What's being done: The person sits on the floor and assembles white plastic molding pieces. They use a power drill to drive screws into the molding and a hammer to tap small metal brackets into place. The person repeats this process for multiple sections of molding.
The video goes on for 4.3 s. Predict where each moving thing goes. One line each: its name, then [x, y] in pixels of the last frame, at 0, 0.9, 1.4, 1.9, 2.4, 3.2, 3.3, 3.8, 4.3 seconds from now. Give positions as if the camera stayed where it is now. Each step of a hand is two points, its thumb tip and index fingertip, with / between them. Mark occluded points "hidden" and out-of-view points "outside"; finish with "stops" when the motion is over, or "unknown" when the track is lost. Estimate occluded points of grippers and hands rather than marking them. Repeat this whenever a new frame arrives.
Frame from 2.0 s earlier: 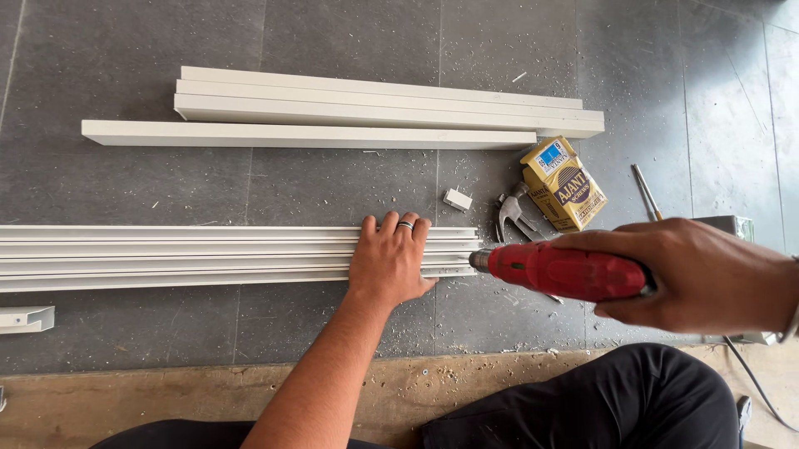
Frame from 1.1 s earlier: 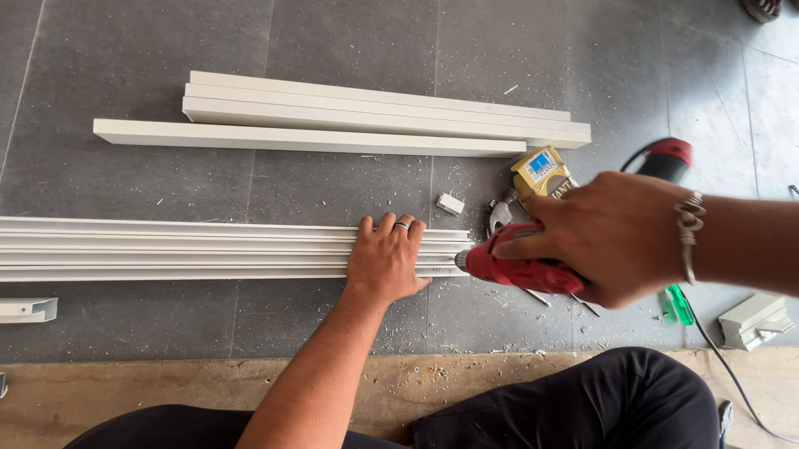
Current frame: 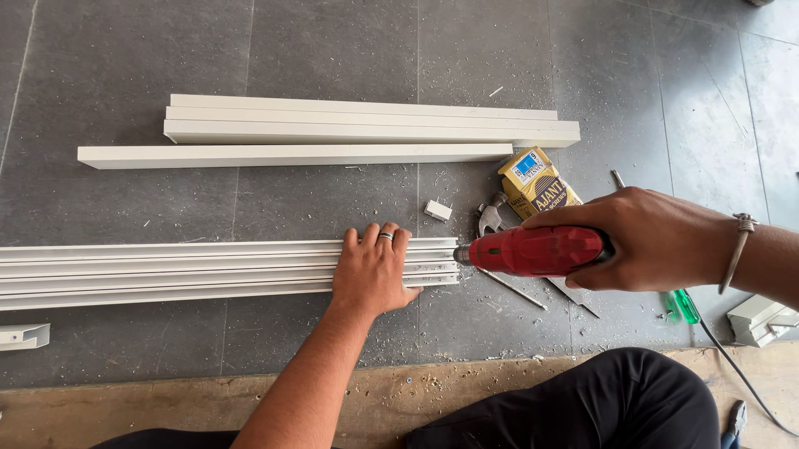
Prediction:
red corded power drill: [539, 251] [517, 244] [516, 243] [532, 241] [526, 237] [511, 231] [504, 232] [593, 235] [576, 292]
right hand: [564, 287]/[525, 227] [562, 255]/[487, 246] [560, 258]/[483, 252] [578, 269]/[502, 215] [562, 271]/[506, 214] [563, 237]/[469, 242] [555, 238]/[463, 241] [629, 281]/[559, 208] [606, 339]/[567, 262]

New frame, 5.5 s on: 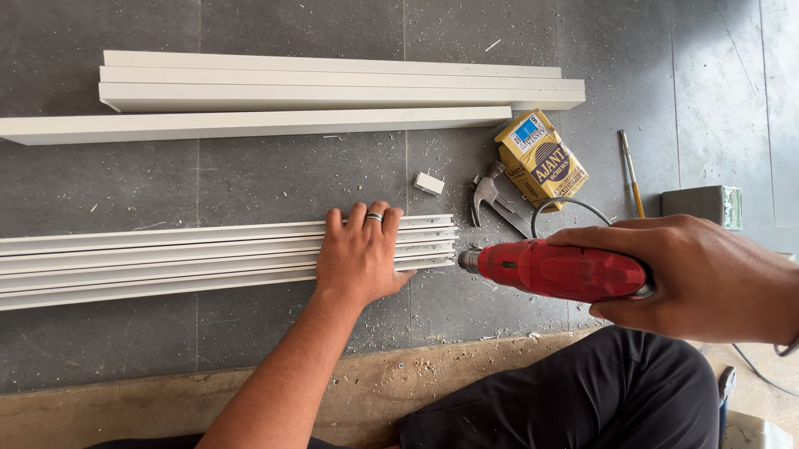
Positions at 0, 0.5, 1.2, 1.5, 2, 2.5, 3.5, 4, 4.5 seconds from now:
red corded power drill: [562, 269] [533, 263] [553, 273] [555, 273] [525, 264] [533, 275] [569, 282] stops
right hand: [593, 319]/[548, 237] [588, 297]/[519, 238] [597, 326]/[543, 240] [591, 327]/[543, 241] [570, 303]/[520, 235] [580, 326]/[527, 246] [590, 334]/[559, 249] [587, 334]/[569, 249] [583, 332]/[570, 248]

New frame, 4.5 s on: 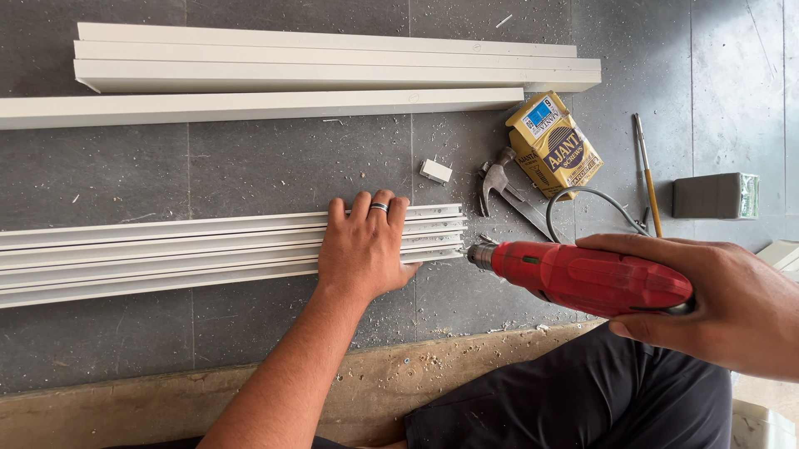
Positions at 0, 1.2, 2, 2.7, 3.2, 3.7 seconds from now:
red corded power drill: [589, 277] [552, 275] [546, 280] [547, 284] [531, 277] [548, 268]
right hand: [603, 331]/[588, 242] [604, 323]/[535, 237] [605, 330]/[525, 245] [609, 328]/[528, 249] [599, 323]/[506, 250] [606, 313]/[507, 251]

